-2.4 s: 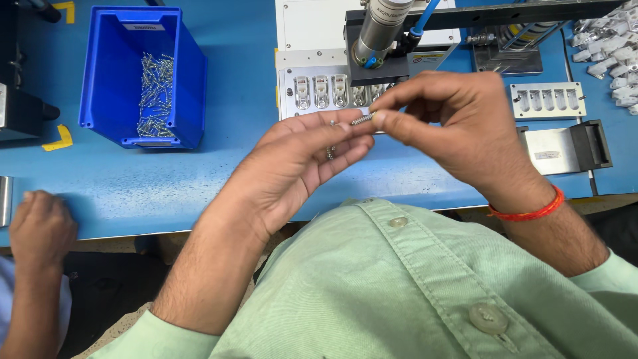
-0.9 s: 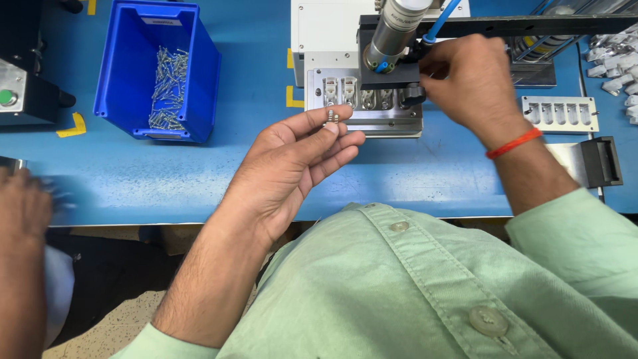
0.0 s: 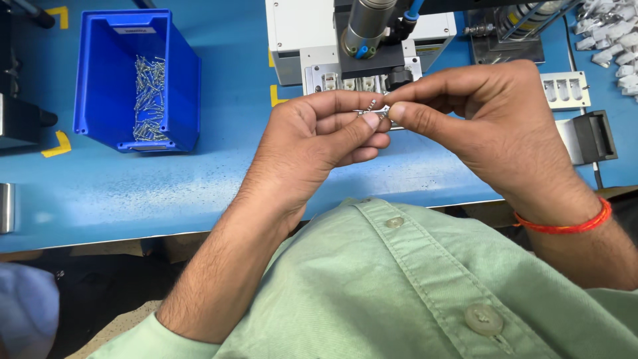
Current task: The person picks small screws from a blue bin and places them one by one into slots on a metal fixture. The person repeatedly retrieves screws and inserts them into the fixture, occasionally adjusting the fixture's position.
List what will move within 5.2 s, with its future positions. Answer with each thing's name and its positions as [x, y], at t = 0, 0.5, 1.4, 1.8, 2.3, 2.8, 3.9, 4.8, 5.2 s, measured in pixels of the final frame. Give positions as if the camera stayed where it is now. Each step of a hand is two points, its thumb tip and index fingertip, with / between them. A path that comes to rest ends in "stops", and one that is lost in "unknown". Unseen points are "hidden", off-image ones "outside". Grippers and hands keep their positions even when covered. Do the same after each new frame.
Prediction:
small bunch of screws with springs: [368, 110] [337, 99] [322, 125] [370, 119] [362, 89] [321, 120] [264, 134] [262, 121] [280, 113]
small screw with spring: [385, 111] [408, 70] hidden hidden hidden hidden [307, 104] [307, 104] hidden
small screw with spring: hidden hidden hidden hidden hidden hidden [305, 85] [290, 109] [290, 109]
left hand: [371, 117]/[379, 104] [340, 110]/[343, 103] [328, 136]/[328, 129] [371, 132]/[369, 119] [374, 93]/[382, 88] [326, 127]/[334, 113] [270, 151]/[267, 129] [266, 133]/[257, 111] [284, 112]/[270, 92]
right hand: [393, 114]/[390, 97] [413, 67]/[418, 55] [411, 77]/[405, 61] [414, 98]/[414, 81] [430, 74]/[428, 61] [412, 75]/[408, 68] [312, 78]/[316, 71] [301, 97]/[299, 77] [284, 110]/[292, 105]

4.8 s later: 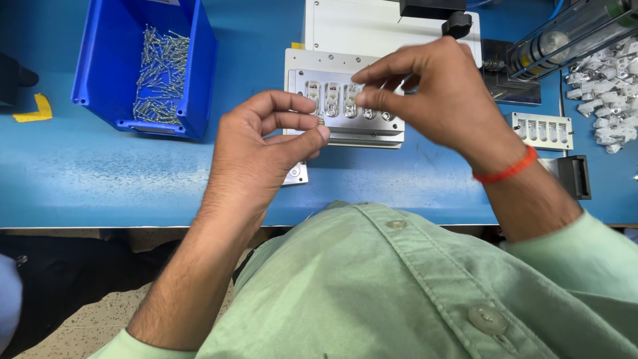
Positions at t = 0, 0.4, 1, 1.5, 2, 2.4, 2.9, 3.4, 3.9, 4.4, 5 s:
metal five-slot fixture loaded with parts: [349, 101] [349, 101] [349, 101] [349, 101] [349, 101] [349, 101] [349, 101] [349, 101] [346, 98] [176, 37] [148, 55]
small bunch of screws with springs: [320, 121] [343, 116] [290, 96] [300, 102] [306, 107] hidden hidden hidden hidden hidden hidden
small screw with spring: hidden [348, 114] [340, 88] [329, 100] [330, 104] [331, 106] [331, 108] [331, 108] [331, 108] hidden hidden
small screw with spring: hidden hidden hidden hidden hidden [325, 105] [315, 91] [312, 94] [309, 104] hidden hidden
left hand: [325, 134]/[313, 109] [348, 116]/[337, 93] [290, 100]/[276, 84] [297, 107]/[286, 92] [300, 113]/[290, 96] [319, 109]/[310, 87] [277, 109]/[266, 92] [261, 122]/[253, 107] [259, 130]/[252, 117] [206, 206]/[207, 198] [170, 228]/[173, 221]
right hand: [358, 101]/[357, 81] [352, 114]/[356, 110] [343, 92]/[347, 81] [334, 98]/[336, 88] [335, 97]/[337, 88] [335, 110]/[331, 98] [322, 84]/[323, 78] [321, 84]/[323, 77] [334, 131]/[338, 68] [194, 80]/[193, 19] [151, 141]/[143, 103]

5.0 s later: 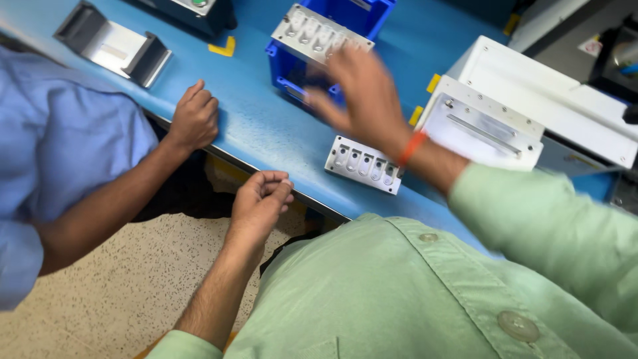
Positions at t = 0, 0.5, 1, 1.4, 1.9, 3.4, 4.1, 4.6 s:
empty metal five-slot fixture: [364, 165] [409, 172] [596, 212] [616, 210] stops
left hand: [289, 183]/[288, 178] [365, 170]/[363, 164] [390, 167]/[390, 162] [349, 64]/[356, 52] [318, 84]/[317, 66] [333, 65]/[330, 60] [313, 37]/[310, 28] [341, 63]/[336, 49]
right hand: [314, 108]/[325, 77] [411, 201]/[406, 174] [574, 241]/[584, 214] [484, 240]/[526, 220] [482, 237]/[518, 219] stops

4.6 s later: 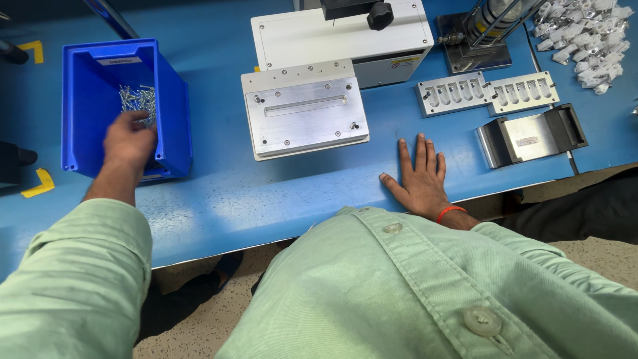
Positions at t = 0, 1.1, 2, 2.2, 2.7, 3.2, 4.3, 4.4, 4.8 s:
left hand: [160, 123]/[148, 113] [120, 118]/[130, 112] [121, 119]/[133, 112] [114, 116]/[130, 112] [131, 113]/[135, 103] [115, 113]/[125, 111] [109, 106]/[120, 92] [110, 106]/[119, 93] [116, 114]/[120, 111]

